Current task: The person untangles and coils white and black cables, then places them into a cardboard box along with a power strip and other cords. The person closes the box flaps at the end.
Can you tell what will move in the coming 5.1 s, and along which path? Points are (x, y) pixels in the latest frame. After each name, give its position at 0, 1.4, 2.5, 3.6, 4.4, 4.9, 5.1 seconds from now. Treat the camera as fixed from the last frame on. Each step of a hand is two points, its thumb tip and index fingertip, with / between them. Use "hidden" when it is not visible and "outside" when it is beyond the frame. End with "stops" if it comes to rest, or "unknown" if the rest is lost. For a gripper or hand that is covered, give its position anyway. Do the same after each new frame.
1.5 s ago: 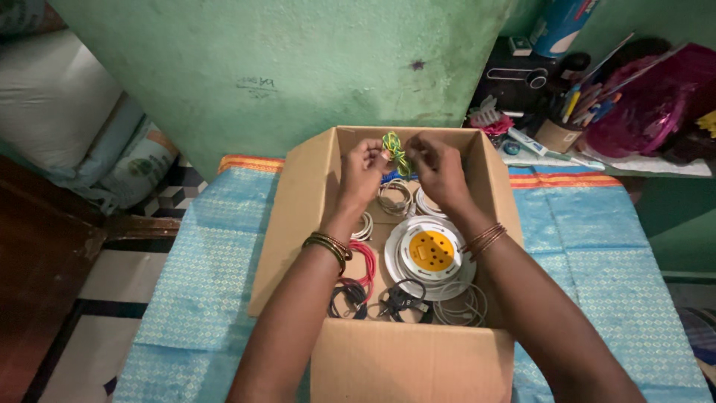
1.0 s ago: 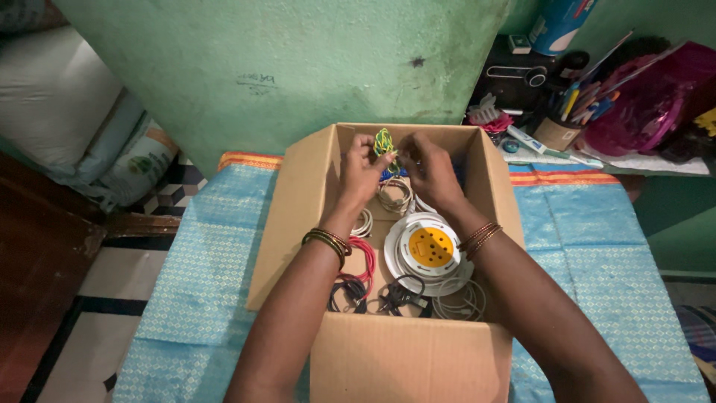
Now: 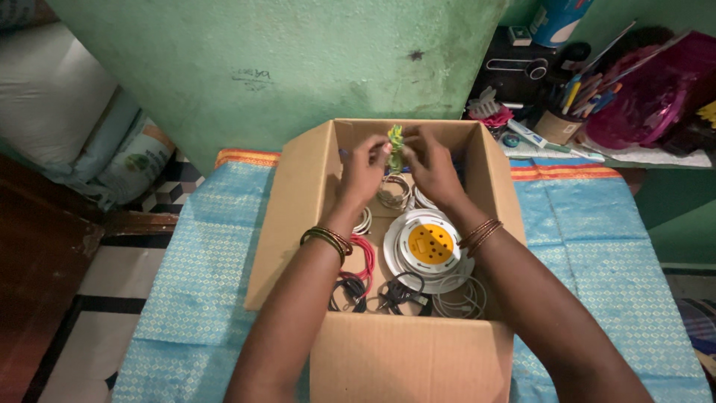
green and yellow wire bundle: (395, 148) hidden (398, 230) stops
blue cable bundle: (401, 169) (401, 169) (405, 166) (402, 166) (411, 165) (413, 186) (413, 186)
left hand: (391, 147)/(391, 142) (367, 153)/(373, 146) (369, 172)/(369, 159) (380, 187)/(360, 161) (376, 184)/(364, 173) (284, 222)/(259, 196) (252, 241)/(225, 231)
right hand: (401, 153)/(405, 135) (379, 207)/(386, 206) (388, 206)/(385, 193) (415, 184)/(445, 158) (409, 197)/(446, 158) (578, 256)/(593, 231) (615, 298)/(616, 290)

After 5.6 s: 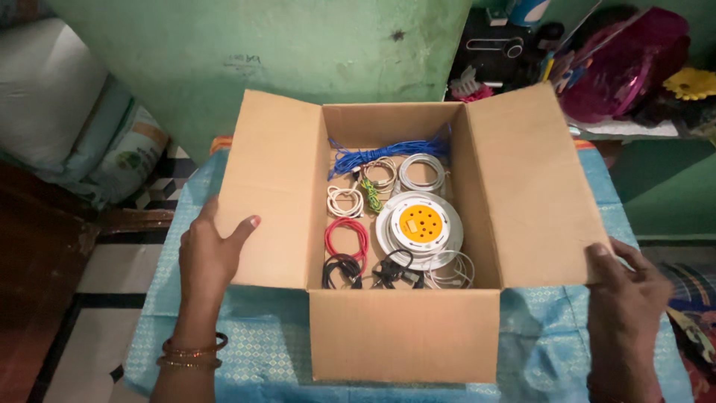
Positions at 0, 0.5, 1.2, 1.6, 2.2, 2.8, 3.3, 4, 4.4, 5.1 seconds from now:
cardboard box: (397, 213) (402, 226) (406, 221) (401, 225) (399, 231) (406, 238) (406, 234) (405, 238) (404, 235) (401, 244)
left hand: (257, 221)/(230, 199) (248, 236)/(228, 211) (356, 111)/(339, 109) (351, 105)/(334, 110) (342, 113)/(296, 100) (326, 125)/(334, 106) (314, 127)/(326, 121) (362, 181)/(352, 143) stops
right hand: (597, 250)/(596, 244) (608, 265)/(605, 260) (517, 213)/(534, 160) (453, 128)/(463, 108) (456, 108)/(458, 110) (472, 117)/(468, 111) (496, 117)/(485, 106) (470, 173)/(461, 161) (517, 312)/(468, 275) (537, 366)/(520, 330)

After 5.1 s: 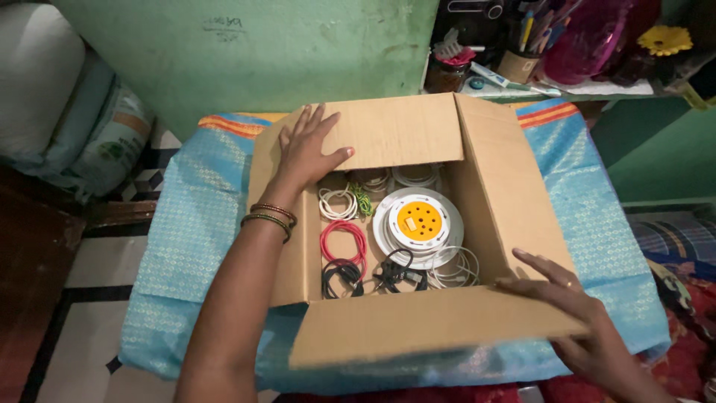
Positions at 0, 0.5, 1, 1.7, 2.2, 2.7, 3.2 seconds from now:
cardboard box: (394, 209) (402, 206) (404, 202) (410, 202) (407, 201) (404, 200) (401, 195)
left hand: (352, 155)/(337, 115) (349, 163)/(331, 122) (259, 184)/(217, 160) (318, 193)/(310, 146) (380, 225)/(345, 168) (391, 236)/(353, 175) (394, 239)/(382, 187)
right hand: (530, 318)/(513, 284) (435, 276)/(438, 232) (423, 280)/(426, 238) (593, 277)/(561, 263) (526, 289)/(550, 250) (438, 314)/(451, 258) (429, 315)/(444, 255)

